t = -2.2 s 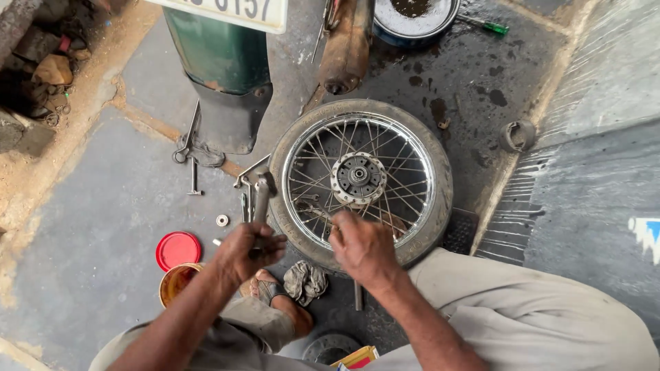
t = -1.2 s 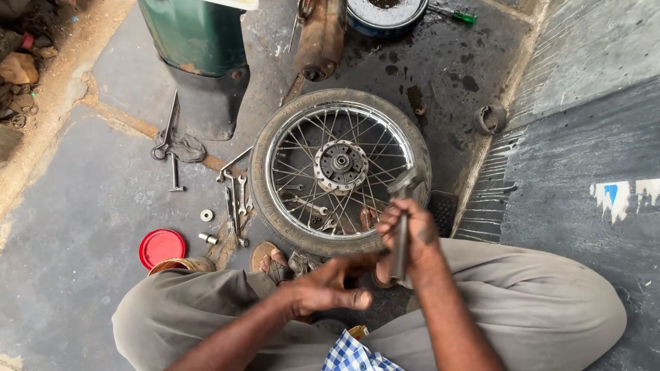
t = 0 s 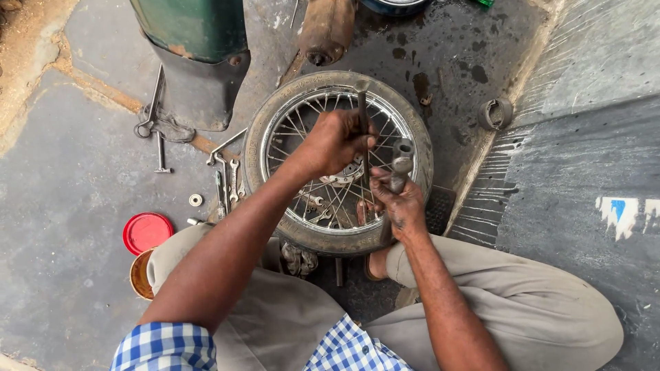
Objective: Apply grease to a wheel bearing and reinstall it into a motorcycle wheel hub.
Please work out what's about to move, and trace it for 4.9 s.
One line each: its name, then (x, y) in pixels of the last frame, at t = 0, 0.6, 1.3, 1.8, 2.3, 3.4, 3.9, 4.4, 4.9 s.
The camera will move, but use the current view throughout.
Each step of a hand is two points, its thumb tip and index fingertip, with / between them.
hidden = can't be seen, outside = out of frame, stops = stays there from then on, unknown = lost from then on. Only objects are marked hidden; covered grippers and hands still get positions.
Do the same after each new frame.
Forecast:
ball-peen hammer with metal handle: (398, 180) (412, 197) (420, 171) (395, 107) (384, 110) (389, 112) (380, 103) (373, 96) (373, 98)
long steel punch rod: (364, 139) (348, 127) (353, 123) (355, 131) (352, 132) (346, 124) stops
left hand: (371, 144)/(370, 142) (358, 131)/(354, 126) (360, 130)/(355, 127) (363, 132)/(358, 128) (363, 131)/(358, 130) (355, 130)/(351, 123) stops
right hand: (372, 184)/(370, 184) (393, 190)/(401, 193) (397, 175)/(411, 175) (406, 129)/(412, 114) (397, 134)/(399, 112) (401, 140)/(405, 121) (394, 129)/(397, 108) (390, 121)/(391, 104) (394, 123)/(395, 105)

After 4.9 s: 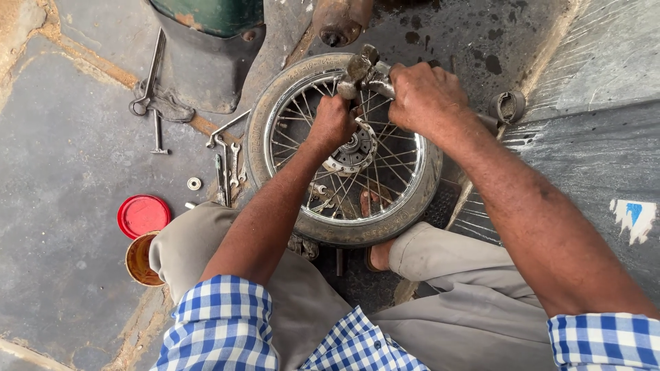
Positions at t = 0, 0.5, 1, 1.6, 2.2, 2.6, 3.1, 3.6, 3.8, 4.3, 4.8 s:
ball-peen hammer with metal handle: (379, 80) (386, 80) (384, 88) (384, 91) (389, 84) (396, 88) (400, 82) (398, 79) (396, 78) (390, 77) (388, 73)
long steel punch rod: (349, 109) (353, 109) (352, 114) (352, 117) (354, 112) (361, 113) (362, 105) (360, 101) (360, 105) (356, 103) (355, 102)
right hand: (401, 109)/(403, 89) (400, 110)/(406, 90) (400, 110)/(402, 94) (403, 114)/(405, 94) (406, 108)/(406, 90) (410, 111)/(413, 96) (411, 109)/(416, 94) (413, 106)/(415, 95) (415, 106)/(415, 93) (404, 108)/(409, 91) (404, 99)/(407, 86)

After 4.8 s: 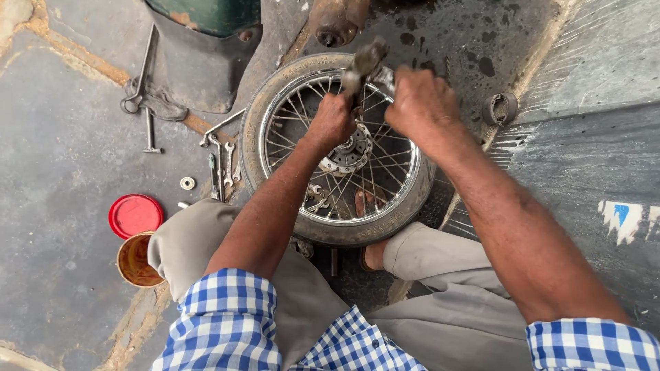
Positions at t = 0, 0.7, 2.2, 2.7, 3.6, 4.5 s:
ball-peen hammer with metal handle: (384, 79) (377, 80) (385, 81) (390, 78) (393, 89) (405, 88)
left hand: (360, 113)/(356, 106) (358, 114)/(354, 109) (365, 116)/(361, 115) (367, 117)/(365, 115) (370, 121)/(368, 119) (367, 117)/(365, 115)
right hand: (400, 105)/(402, 92) (394, 109)/(398, 90) (403, 107)/(402, 92) (407, 105)/(405, 86) (409, 116)/(410, 103) (419, 119)/(419, 97)

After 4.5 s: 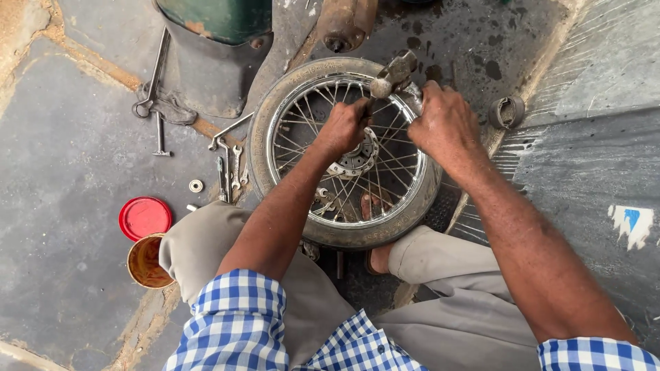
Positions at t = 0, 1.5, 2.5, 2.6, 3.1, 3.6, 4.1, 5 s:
ball-peen hammer with metal handle: (412, 93) (385, 91) (389, 97) (400, 77) (404, 86) (416, 88) (414, 95) (408, 96)
long steel punch rod: (366, 112) (356, 119) (356, 123) (365, 113) (367, 113) (370, 121) (369, 114) (365, 116)
right hand: (426, 124)/(426, 102) (400, 118)/(405, 91) (408, 118)/(410, 90) (415, 101)/(415, 71) (423, 105)/(419, 88) (424, 104)/(425, 90) (426, 117)/(427, 94) (432, 110)/(434, 88)

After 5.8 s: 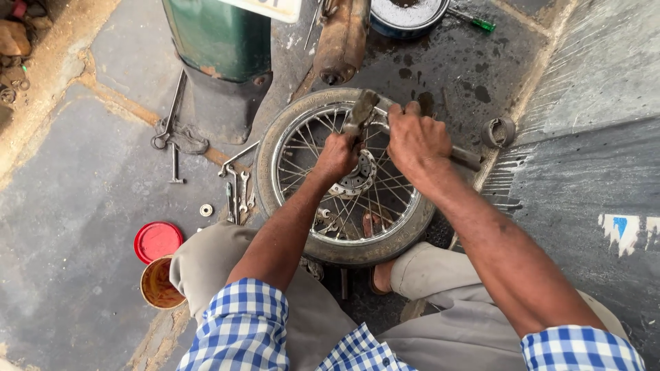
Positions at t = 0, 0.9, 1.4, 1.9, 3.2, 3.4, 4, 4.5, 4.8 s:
ball-peen hammer with metal handle: (384, 122) (409, 106) (383, 120) (409, 115) (382, 126) (381, 123) (382, 130) (383, 123) (383, 110)
right hand: (403, 129)/(401, 112) (413, 121)/(420, 98) (403, 126)/(403, 111) (421, 137)/(420, 111) (397, 127)/(400, 116) (407, 130)/(402, 117) (402, 137)/(402, 121) (399, 138)/(401, 120) (403, 121)/(400, 107)

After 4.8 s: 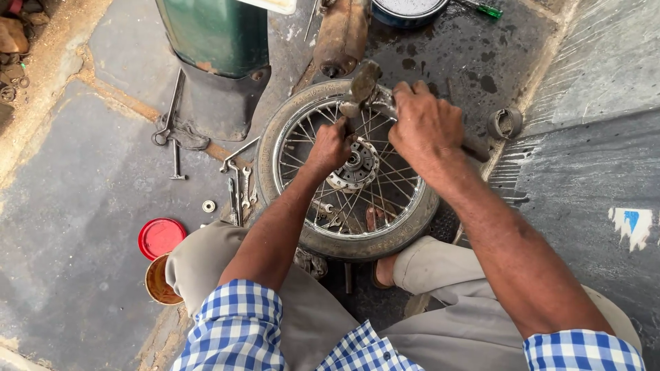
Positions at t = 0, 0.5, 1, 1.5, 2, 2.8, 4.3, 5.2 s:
ball-peen hammer with metal handle: (385, 102) (390, 90) (383, 118) (378, 99) (392, 85) (387, 126) (432, 133) (393, 120)
long steel punch rod: (348, 132) (350, 132) (350, 139) (346, 132) (348, 130) (343, 139) (344, 124) (370, 138)
left hand: (355, 135)/(351, 131) (356, 138)/(352, 136) (354, 137)/(352, 130) (355, 138)/(353, 135) (359, 138)/(354, 136) (352, 142)/(354, 138) (355, 126)/(351, 124) (386, 147)/(384, 145)
right hand: (405, 112)/(402, 98) (403, 103)/(399, 88) (400, 123)/(399, 107) (399, 115)/(397, 98) (409, 99)/(407, 77) (412, 137)/(408, 118) (419, 158)/(427, 134) (387, 133)/(400, 126)

